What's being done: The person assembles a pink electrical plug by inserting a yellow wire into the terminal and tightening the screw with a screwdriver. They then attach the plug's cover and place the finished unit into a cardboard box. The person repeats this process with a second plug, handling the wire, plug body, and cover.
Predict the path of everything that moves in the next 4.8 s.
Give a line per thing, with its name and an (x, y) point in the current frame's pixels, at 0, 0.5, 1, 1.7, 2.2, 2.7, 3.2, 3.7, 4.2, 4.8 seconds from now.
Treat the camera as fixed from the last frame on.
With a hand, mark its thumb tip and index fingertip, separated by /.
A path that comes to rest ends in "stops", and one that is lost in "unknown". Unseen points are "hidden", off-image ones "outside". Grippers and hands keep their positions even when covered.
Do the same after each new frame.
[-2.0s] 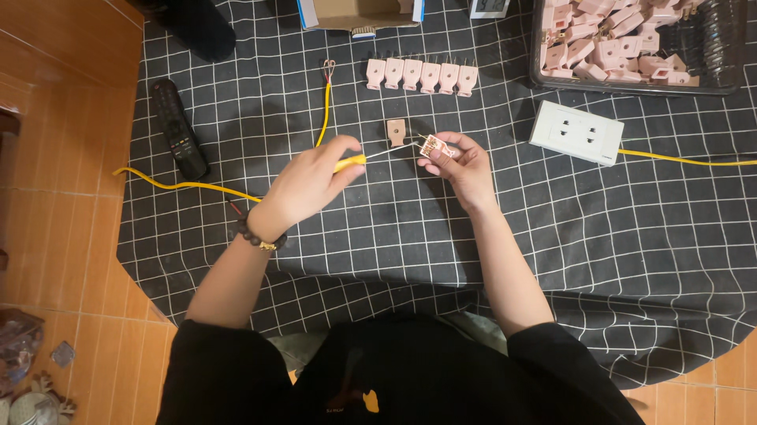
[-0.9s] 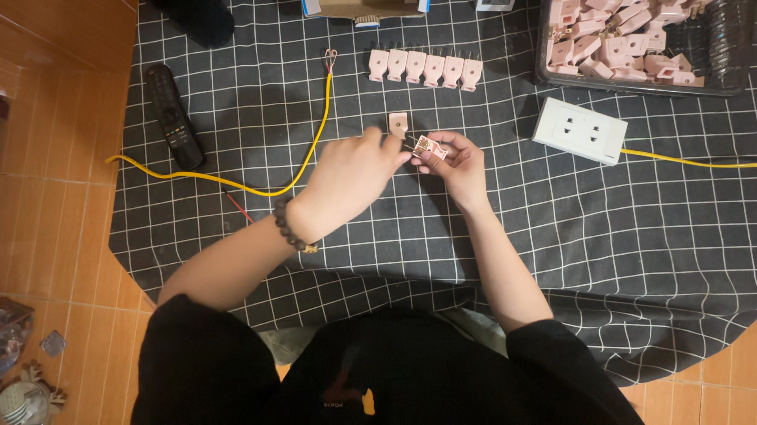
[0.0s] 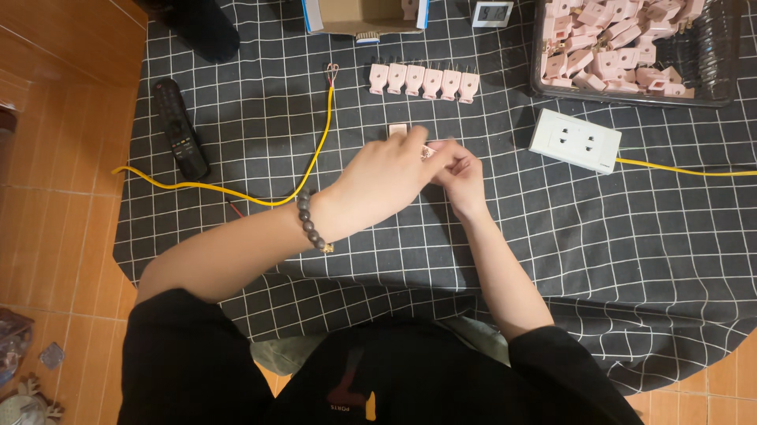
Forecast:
yellow-handled screwdriver: hidden hidden hidden (371, 186) (350, 174) stops
pink plug body with prongs: (428, 152) (435, 152) (444, 157) (441, 151) (448, 154) (455, 148) (444, 148) (437, 150) (437, 149) (426, 156)
pink plug cover: (397, 131) (397, 131) (397, 131) (397, 131) (399, 139) (410, 123) (433, 144) (435, 148) (435, 146) (424, 153)
left hand: (432, 168)/(442, 146) (440, 165)/(439, 157) (433, 152)/(450, 131) (364, 185)/(380, 165) (394, 156)/(403, 125) (409, 148)/(409, 115) (429, 164)/(432, 138) (432, 164)/(438, 146) (430, 165)/(438, 145) (430, 148)/(435, 130)
right hand: (424, 158)/(431, 143) (434, 155)/(438, 141) (429, 156)/(435, 143) (440, 153)/(440, 142) (459, 147)/(445, 138) (466, 147)/(456, 130) (453, 148)/(441, 131) (448, 152)/(438, 133) (447, 153)/(437, 131) (419, 162)/(413, 149)

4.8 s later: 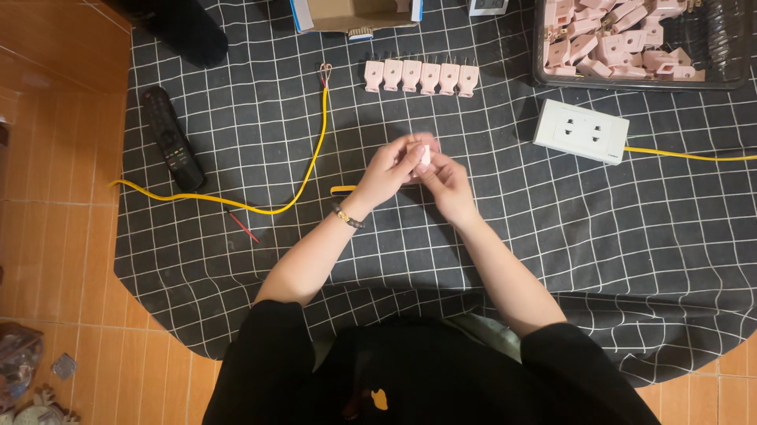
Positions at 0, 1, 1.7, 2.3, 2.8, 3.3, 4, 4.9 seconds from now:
yellow-handled screwdriver: (347, 189) (347, 189) (347, 189) (347, 189) (343, 190) (339, 192) (372, 215) (360, 204)
pink plug body with prongs: (423, 157) (467, 132) (438, 144) (434, 145) (440, 143) (435, 147) (422, 158) (421, 155)
left hand: (427, 149)/(431, 129) (423, 152)/(428, 138) (418, 145)/(422, 144) (424, 149)/(431, 144) (377, 185)/(385, 161) (330, 183)/(344, 165) (375, 203)/(381, 189) (405, 185)/(414, 178)
right hand: (417, 162)/(410, 150) (464, 135)/(460, 132) (435, 151)/(437, 140) (430, 152)/(431, 140) (436, 151)/(433, 144) (428, 157)/(428, 148) (413, 168)/(416, 158) (412, 163)/(418, 154)

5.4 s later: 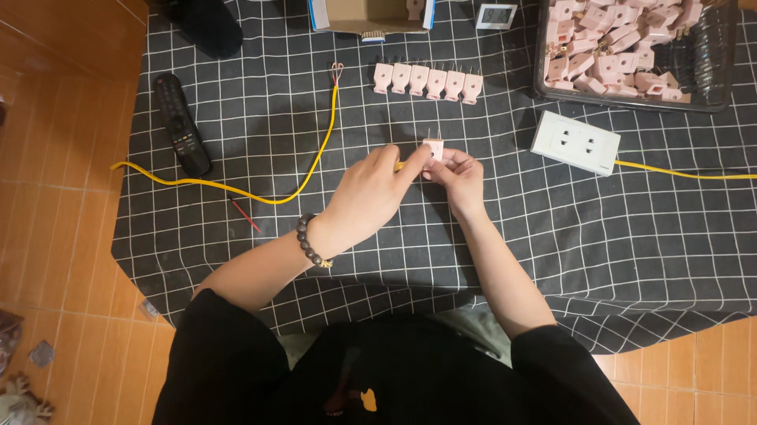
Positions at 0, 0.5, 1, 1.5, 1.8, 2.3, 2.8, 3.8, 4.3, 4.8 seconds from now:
yellow-handled screwdriver: (400, 165) (417, 164) (395, 158) (413, 167) (412, 168) (403, 165) (395, 162) (371, 165) stops
pink plug body with prongs: (433, 151) (428, 151) (430, 152) (429, 150) (430, 150) (429, 155) (429, 155) (435, 145) (397, 97) outside
left hand: (413, 172)/(427, 150) (425, 169)/(442, 156) (410, 162)/(433, 127) (425, 173)/(442, 156) (421, 173)/(444, 151) (417, 165)/(428, 139) (408, 163)/(418, 134) (389, 162)/(391, 145) (391, 99)/(392, 92) outside
right hand: (424, 159)/(429, 152) (420, 159)/(426, 151) (422, 159)/(426, 153) (421, 157)/(426, 151) (422, 159)/(427, 151) (419, 163)/(424, 155) (420, 163)/(424, 157) (429, 155)/(433, 143) (413, 169)/(419, 143) (406, 170)/(403, 163)

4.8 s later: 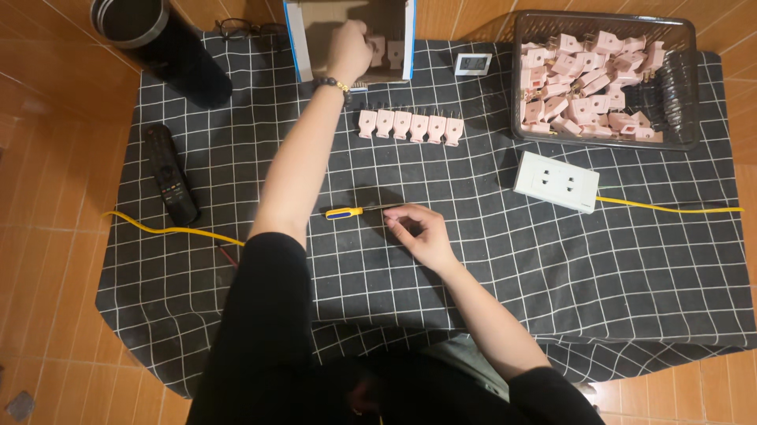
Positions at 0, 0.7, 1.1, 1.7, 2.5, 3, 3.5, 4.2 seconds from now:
yellow-handled screwdriver: (354, 211) (354, 211) (354, 211) (354, 211) (354, 211) (354, 211) (356, 221) (340, 232)
pink plug body with prongs: (367, 123) (367, 123) (368, 127) (414, 202) (422, 202) (419, 206) (424, 200) (418, 202)
left hand: (366, 41)/(370, 50) (371, 56)/(372, 45) (369, 146)/(376, 117) (404, 227)/(412, 186) (420, 224)/(424, 196) (423, 227)/(424, 205) (369, 219)/(369, 190) (342, 241)/(340, 224)
right hand: (387, 221)/(384, 214) (387, 221)/(383, 216) (397, 215)/(393, 208) (424, 199)/(407, 193) (433, 198)/(418, 191) (430, 203)/(413, 199) (434, 200)/(415, 190) (414, 216)/(407, 193)

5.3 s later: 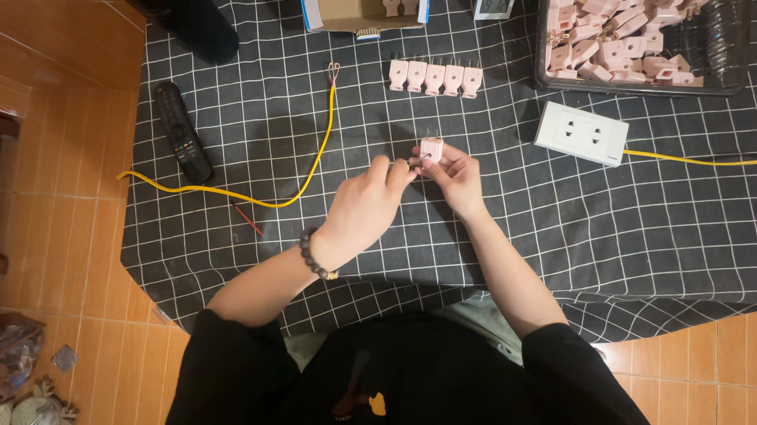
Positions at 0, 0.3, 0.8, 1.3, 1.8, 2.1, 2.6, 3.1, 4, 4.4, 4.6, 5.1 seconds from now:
yellow-handled screwdriver: (408, 165) (402, 165) (415, 162) (405, 164) (410, 160) (383, 154) (379, 152) (407, 151) (372, 162) stops
pink plug body with prongs: (431, 151) (431, 152) (432, 151) (437, 150) (432, 152) (438, 144) (458, 136) (473, 132) (499, 128) (498, 129) (492, 129) (452, 140)
left hand: (405, 177)/(395, 178) (410, 176)/(412, 166) (418, 165)/(402, 165) (414, 174)/(424, 157) (397, 159)/(403, 144) (382, 145)/(379, 145) (377, 153)/(379, 145) (410, 156)/(406, 147) (463, 148)/(466, 123) (444, 185)/(450, 150) (425, 176)/(442, 145) (407, 147)/(410, 128)
right hand: (424, 161)/(423, 141) (422, 162)/(424, 142) (423, 160)/(426, 140) (427, 157)/(429, 140) (424, 158)/(426, 140) (433, 156)/(440, 130) (450, 143)/(458, 126) (467, 135)/(467, 126) (495, 130)/(495, 121) (494, 131)/(493, 123) (489, 131)/(487, 124) (451, 145)/(444, 136)

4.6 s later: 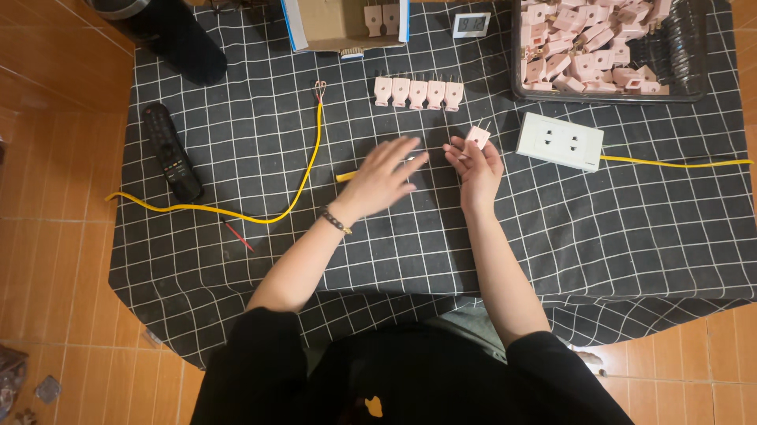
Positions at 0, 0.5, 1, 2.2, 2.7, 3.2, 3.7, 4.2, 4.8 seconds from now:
yellow-handled screwdriver: (348, 176) (348, 176) (348, 176) (351, 165) (372, 189) (373, 192) (398, 185) (391, 186) (391, 187)
pink plug body with prongs: (475, 139) (437, 151) (415, 163) (433, 157) (426, 165) (423, 167) (427, 166) (424, 168) (420, 168)
pink plug cover: hidden hidden (413, 162) (391, 168) stops
left hand: (414, 186)/(428, 156) (394, 159)/(397, 141) (418, 179)/(415, 144) (344, 180)/(348, 157) (373, 197)/(376, 181) (374, 198)/(388, 188) (389, 189)/(386, 183) stops
right hand: (473, 141)/(470, 134) (437, 155)/(429, 147) (426, 157)/(412, 157) (432, 158)/(423, 151) (420, 164)/(416, 159) (416, 167)/(412, 161) (420, 165)/(418, 157) (417, 166)/(415, 157) (418, 165)/(411, 156)

